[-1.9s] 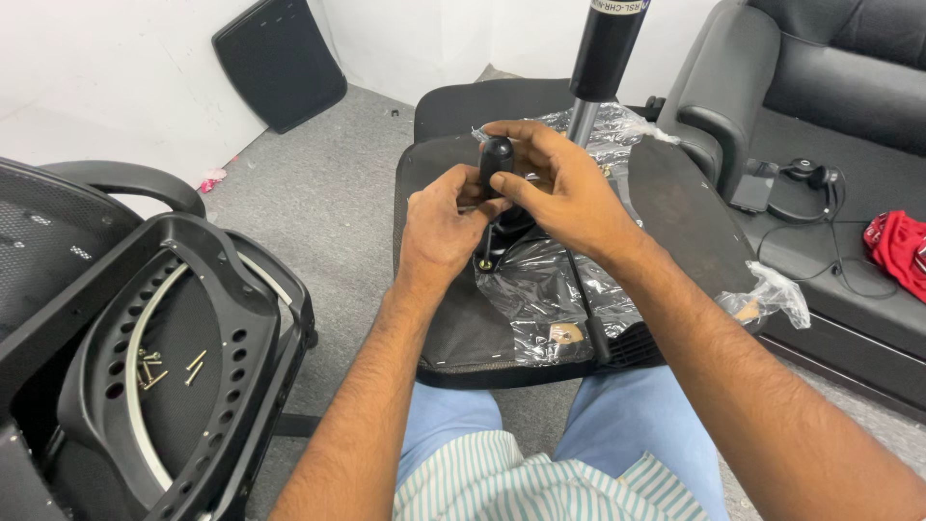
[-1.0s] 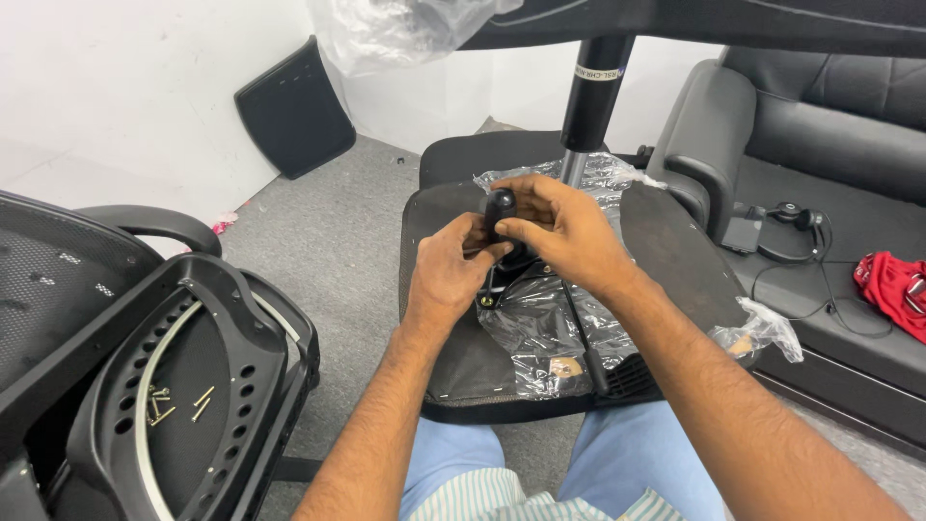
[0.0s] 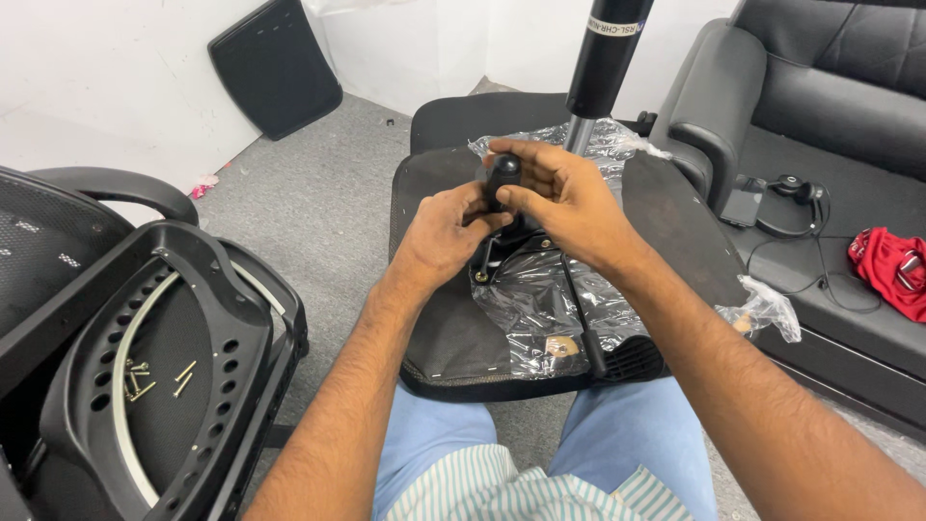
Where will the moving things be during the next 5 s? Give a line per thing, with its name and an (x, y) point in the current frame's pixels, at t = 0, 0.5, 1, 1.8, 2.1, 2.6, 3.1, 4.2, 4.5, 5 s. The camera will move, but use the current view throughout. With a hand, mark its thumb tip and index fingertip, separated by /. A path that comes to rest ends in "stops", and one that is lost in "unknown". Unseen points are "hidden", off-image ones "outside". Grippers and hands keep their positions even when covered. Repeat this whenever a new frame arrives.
black-handled screwdriver: (499, 195) (489, 195) (492, 197) (492, 198) (485, 197) (494, 197) (493, 197) (584, 217) (589, 218) (609, 213)
left hand: (504, 217)/(505, 200) (501, 216)/(491, 205) (501, 221)/(500, 205) (496, 223)/(494, 206) (498, 226)/(498, 213) (498, 229)/(500, 219) (497, 228)/(501, 220) (512, 213)/(491, 170) (519, 210)/(494, 168) (551, 224)/(512, 199)
right hand: (500, 195)/(490, 144) (489, 194)/(480, 147) (492, 197)/(488, 147) (495, 201)/(491, 154) (480, 205)/(489, 164) (487, 205)/(495, 162) (487, 204)/(489, 167) (547, 165)/(574, 163) (553, 162)/(579, 157) (562, 169)/(584, 165)

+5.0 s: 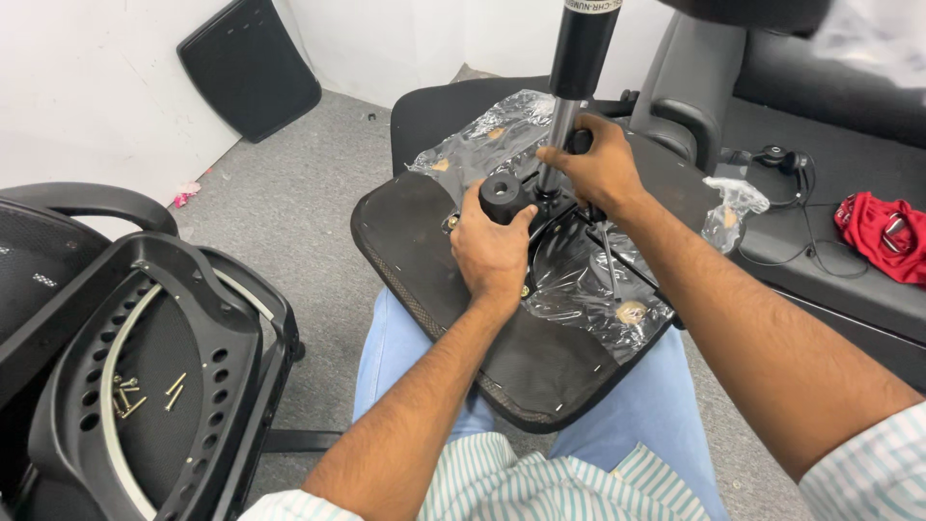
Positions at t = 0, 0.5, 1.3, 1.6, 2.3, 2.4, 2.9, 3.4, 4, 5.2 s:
black-handled screwdriver: (590, 195) (593, 192) (588, 180) (587, 175) (626, 159) (629, 160) (592, 168) (506, 178) (495, 181) (486, 186)
left hand: (533, 209)/(492, 186) (541, 221)/(486, 193) (494, 153)/(534, 193) (489, 163)/(535, 190) (537, 166)/(571, 183) (542, 169)/(565, 180) (483, 228)/(514, 203) (489, 241)/(496, 233) (482, 241)/(489, 235) (486, 246)/(492, 240)
right hand: (541, 153)/(563, 149) (533, 151)/(557, 140) (538, 133)/(568, 94) (534, 133)/(556, 99) (553, 132)/(561, 93) (558, 127)/(576, 90) (607, 79)/(601, 96) (509, 157)/(491, 106) (504, 156)/(495, 112) (484, 172)/(478, 122)

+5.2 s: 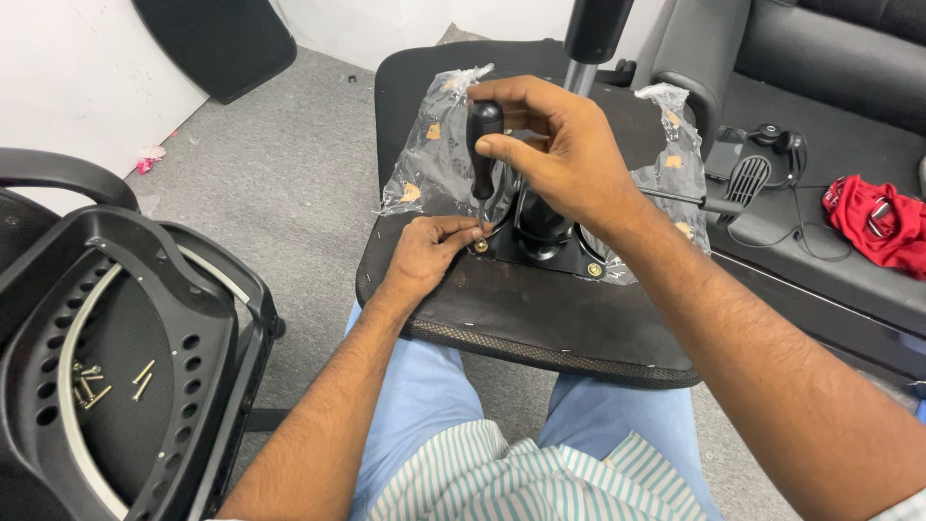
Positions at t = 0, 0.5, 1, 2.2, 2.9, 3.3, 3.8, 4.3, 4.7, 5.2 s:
left hand: (481, 231)/(487, 225) (485, 212)/(488, 196) (488, 201)/(494, 196) (491, 171)/(483, 156) (506, 168)/(488, 170) (498, 168)/(478, 143) (505, 174)/(488, 161) (513, 173)/(494, 156) (504, 176)/(501, 158) (511, 184)/(477, 174)
right hand: (483, 152)/(476, 96) (470, 143)/(492, 99) (479, 154)/(478, 91) (467, 134)/(483, 94) (479, 144)/(468, 105) (470, 132)/(491, 95) (482, 145)/(459, 101) (482, 136)/(507, 105) (492, 147)/(487, 99) (476, 150)/(501, 107)

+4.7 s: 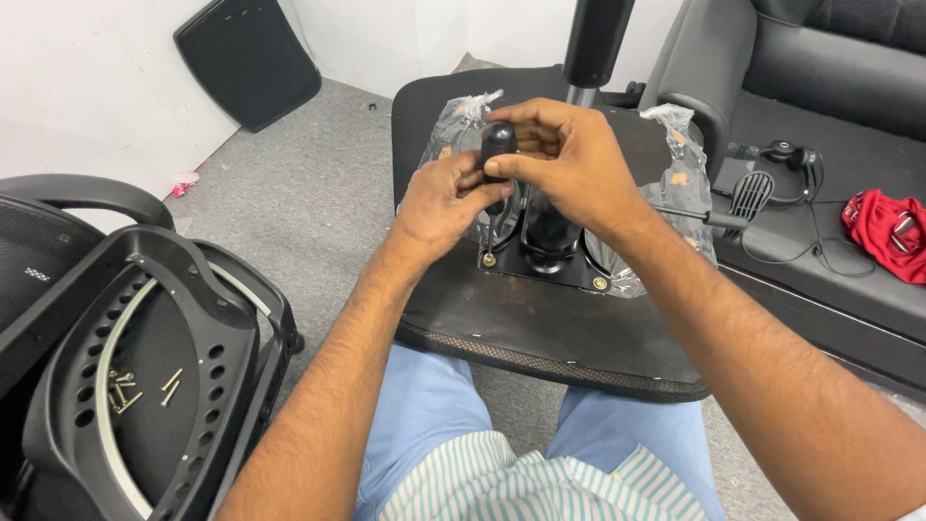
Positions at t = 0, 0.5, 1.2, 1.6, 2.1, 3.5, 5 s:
left hand: (508, 189)/(505, 172) (514, 196)/(483, 187) (511, 196)/(492, 182) (502, 192)/(492, 183) (509, 182)/(492, 175) (510, 194)/(507, 187) (511, 200)/(503, 181)
right hand: (495, 162)/(490, 117) (480, 164)/(504, 125) (477, 162)/(505, 131) (487, 164)/(469, 117) (475, 160)/(488, 118) (487, 158)/(501, 117) (490, 168)/(512, 138)

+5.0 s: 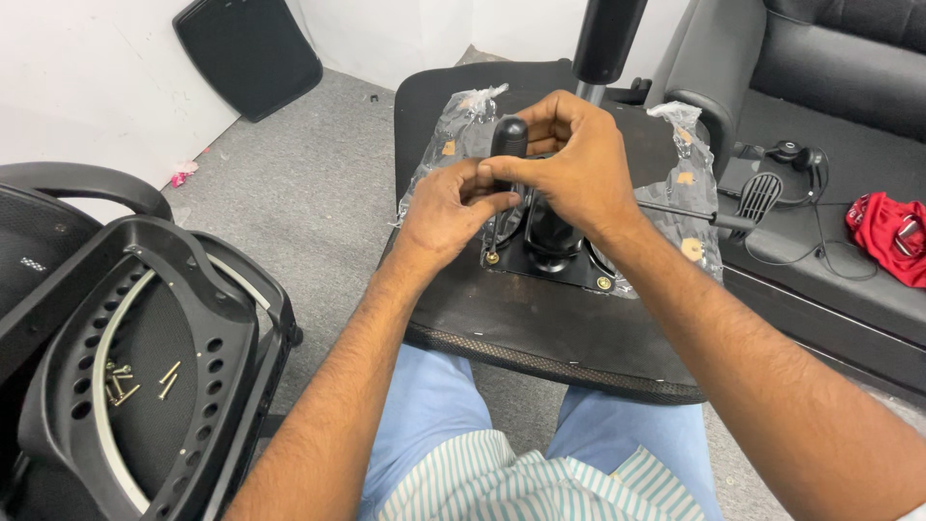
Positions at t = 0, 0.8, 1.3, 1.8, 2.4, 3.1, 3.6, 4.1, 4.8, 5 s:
right hand: (495, 164)/(519, 133) (508, 166)/(490, 98) (492, 164)/(503, 123) (497, 159)/(489, 113) (493, 162)/(480, 107) (494, 154)/(518, 115) (497, 160)/(484, 117) (491, 158)/(516, 121) (496, 168)/(507, 131) (487, 166)/(501, 123)

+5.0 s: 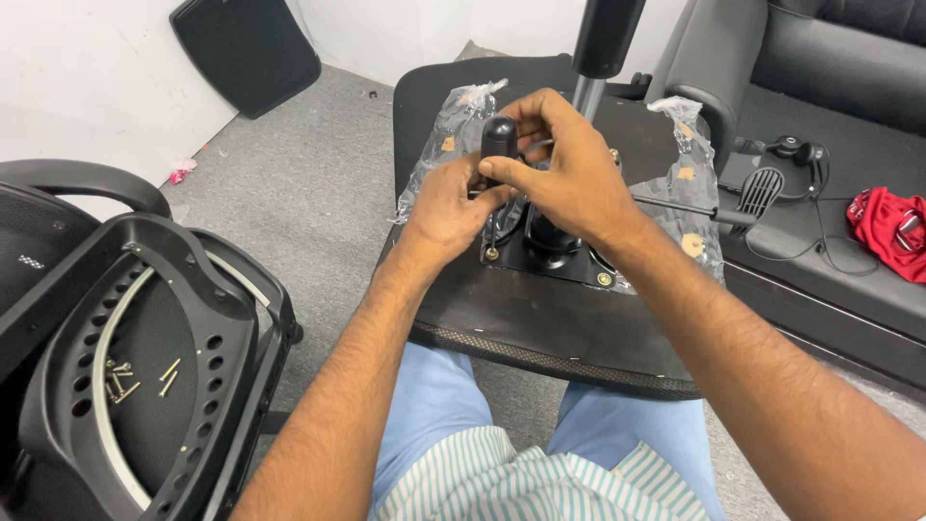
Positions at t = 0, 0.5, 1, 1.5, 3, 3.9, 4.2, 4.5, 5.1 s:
left hand: (514, 189)/(504, 174) (522, 195)/(499, 179) (519, 190)/(511, 185) (521, 191)/(486, 165) (525, 185)/(495, 170) (516, 188)/(512, 167) (514, 189)/(504, 173) (524, 180)/(498, 164) (520, 184)/(512, 164)
right hand: (488, 164)/(502, 120) (488, 164)/(508, 129) (498, 166)/(491, 119) (484, 164)/(493, 124) (509, 160)/(497, 108) (503, 162)/(485, 110) (499, 162)/(492, 125) (495, 151)/(506, 116) (502, 162)/(508, 119)

